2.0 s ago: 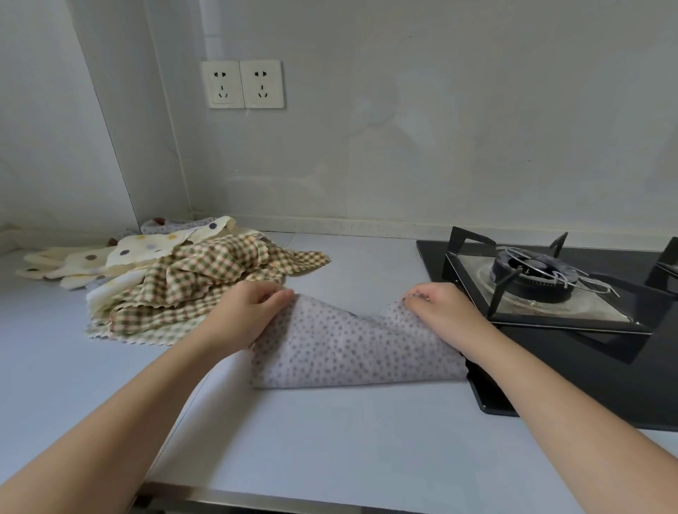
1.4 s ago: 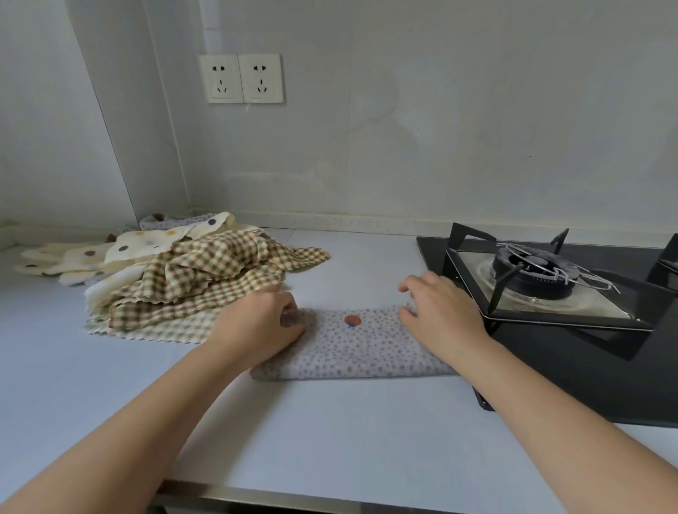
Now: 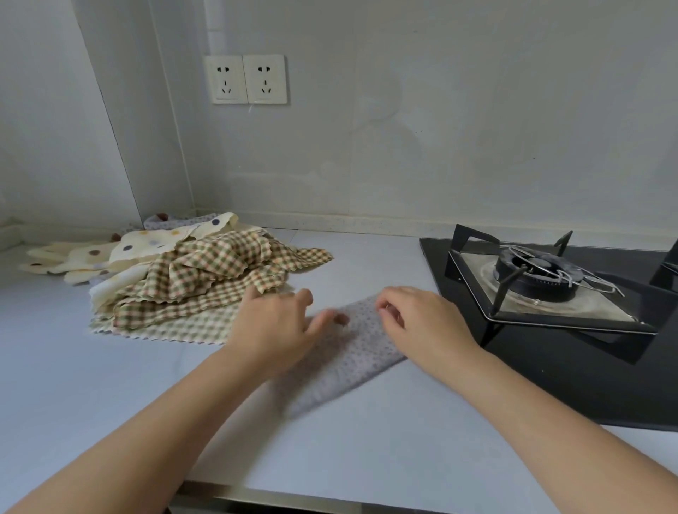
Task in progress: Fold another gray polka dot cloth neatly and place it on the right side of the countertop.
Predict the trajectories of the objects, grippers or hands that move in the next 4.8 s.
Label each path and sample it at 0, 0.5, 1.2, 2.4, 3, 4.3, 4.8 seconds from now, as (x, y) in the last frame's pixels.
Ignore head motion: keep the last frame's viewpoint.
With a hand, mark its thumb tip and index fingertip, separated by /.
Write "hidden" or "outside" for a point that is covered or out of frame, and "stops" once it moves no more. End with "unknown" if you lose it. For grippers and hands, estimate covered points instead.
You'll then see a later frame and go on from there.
gray polka dot cloth: (344, 355) (359, 354) (350, 354) (352, 350) (351, 348) (356, 346) (351, 372)
left hand: (337, 307)/(313, 297) (355, 360)/(344, 351) (286, 333)/(277, 321) (290, 321)/(282, 319) (289, 307)/(292, 310) (331, 316)/(326, 286) (337, 326)/(318, 317)
right hand: (385, 305)/(375, 296) (402, 321)/(371, 300) (408, 314)/(396, 301) (427, 278)/(427, 281) (408, 310)/(407, 315) (376, 310)/(378, 283) (393, 319)/(367, 315)

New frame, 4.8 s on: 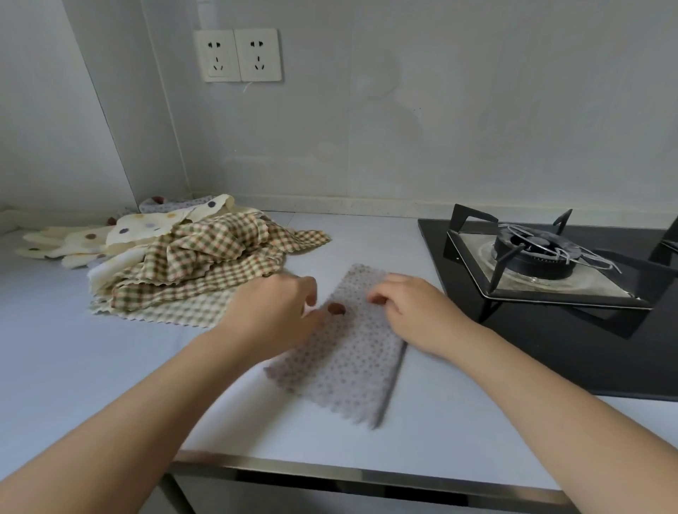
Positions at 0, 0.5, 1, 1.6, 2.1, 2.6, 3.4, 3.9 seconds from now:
gray polka dot cloth: (350, 350) (351, 306) (353, 295) (357, 309) (332, 281) (333, 283) (349, 307) (349, 300)
left hand: (334, 305)/(316, 297) (322, 290)/(324, 307) (322, 270)/(301, 297) (358, 338)/(358, 312) (306, 259)/(318, 268) (315, 255)/(321, 238) (336, 284)/(309, 285) (336, 279)/(312, 280)
right hand: (391, 298)/(364, 295) (361, 335)/(334, 303) (380, 268)/(366, 278) (401, 281)/(377, 260) (366, 289)/(370, 253) (372, 278)/(381, 275) (379, 268)/(399, 273) (373, 276)/(388, 281)

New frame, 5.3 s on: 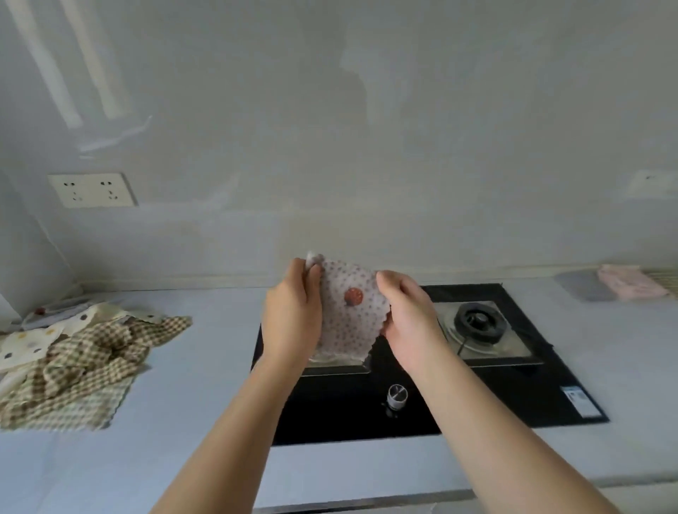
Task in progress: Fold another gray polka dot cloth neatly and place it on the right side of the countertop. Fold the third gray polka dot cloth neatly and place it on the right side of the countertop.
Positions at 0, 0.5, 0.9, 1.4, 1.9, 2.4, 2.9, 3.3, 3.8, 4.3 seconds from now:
gray polka dot cloth: (347, 307) (515, 287) (592, 289) (624, 298) (590, 283) (584, 287) (591, 286) (591, 286) (591, 286) hidden
left hand: (314, 262)/(311, 287) (487, 277)/(488, 291) (560, 262)/(566, 275) (594, 290)/(598, 296) (563, 278)/(562, 284) (582, 289)/(567, 275) (576, 309)/(562, 307) (522, 380)/(519, 363) (366, 375)/(368, 363) (176, 377)/(180, 366)
right hand: (375, 273)/(369, 277) (532, 274)/(526, 286) (611, 278)/(616, 299) (628, 282)/(631, 292) (598, 275)/(596, 279) (593, 312)/(587, 296) (598, 314)/(586, 297) (558, 364)/(545, 339) (406, 350)/(393, 332) (233, 337)/(218, 329)

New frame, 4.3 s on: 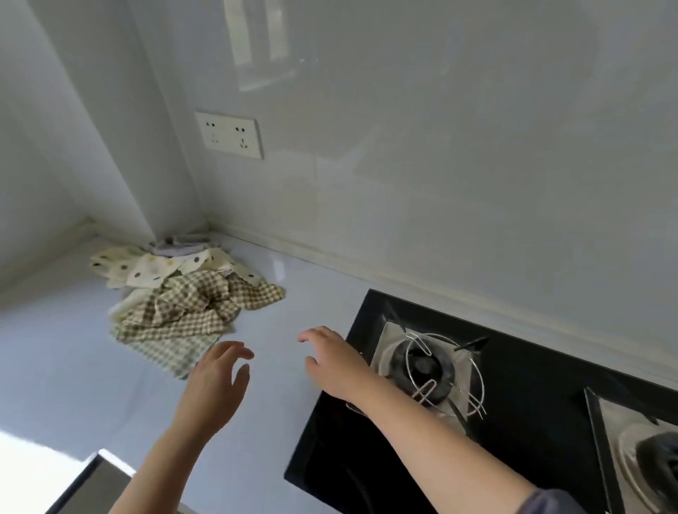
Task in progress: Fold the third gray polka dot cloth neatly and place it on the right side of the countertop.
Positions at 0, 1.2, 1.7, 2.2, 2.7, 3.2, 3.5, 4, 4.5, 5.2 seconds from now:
gray polka dot cloth: (182, 247) (219, 278) (220, 316) (215, 400) (223, 399) (237, 398) (237, 413) (230, 423) (235, 414) (226, 398)
left hand: (242, 374)/(249, 362) (203, 301)/(211, 301) (206, 329)/(213, 325) (214, 363)/(216, 366) (228, 362)/(221, 363) (182, 335)/(174, 329) (228, 383)/(226, 382) (231, 400)/(226, 392) (217, 365)/(219, 363) (227, 366)/(220, 372)
right hand: (311, 353)/(299, 333) (262, 301)/(258, 298) (255, 329)/(259, 324) (254, 372)/(262, 385) (254, 371)/(259, 381) (286, 359)/(288, 347) (286, 371)/(300, 342) (262, 383)/(269, 354) (250, 387)/(278, 360) (220, 412)/(237, 372)

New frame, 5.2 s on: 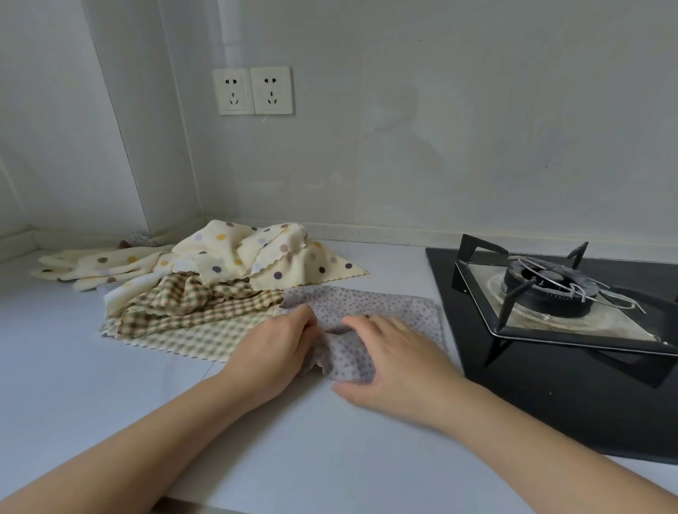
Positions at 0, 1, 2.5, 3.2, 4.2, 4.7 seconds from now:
gray polka dot cloth: (358, 332) (357, 308) (354, 370) (356, 380) (353, 336) (357, 349)
left hand: (317, 322)/(308, 333) (272, 301)/(273, 312) (277, 301)/(277, 318) (301, 325)/(284, 324) (281, 301)/(282, 304) (320, 292)/(316, 303)
right hand: (335, 378)/(340, 319) (418, 285)/(412, 290) (420, 305)/(417, 328) (391, 325)/(402, 340) (409, 313)/(406, 306) (388, 290)/(388, 287)

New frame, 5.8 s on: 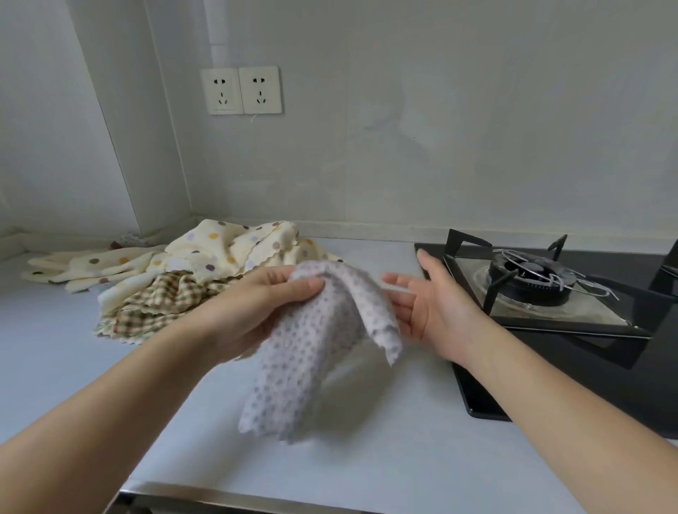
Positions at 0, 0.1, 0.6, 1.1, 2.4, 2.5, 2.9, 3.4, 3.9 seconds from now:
gray polka dot cloth: (318, 334) (332, 335) (308, 311) (330, 329) (330, 283) (331, 251) (311, 260) (296, 265) (299, 269)
left hand: (330, 290)/(336, 301) (322, 276)/(333, 286) (306, 269)/(318, 250) (317, 273)/(331, 262) (331, 204)/(326, 186) (331, 196)/(318, 176) (306, 178)/(286, 173) (310, 181)/(285, 179) (309, 185)/(286, 175)
right hand: (410, 252)/(377, 281) (403, 262)/(360, 306) (381, 264)/(323, 316) (363, 287)/(348, 286) (359, 200)/(350, 214) (353, 173)/(348, 188) (350, 177)/(360, 150) (341, 184)/(364, 173) (348, 187)/(349, 177)

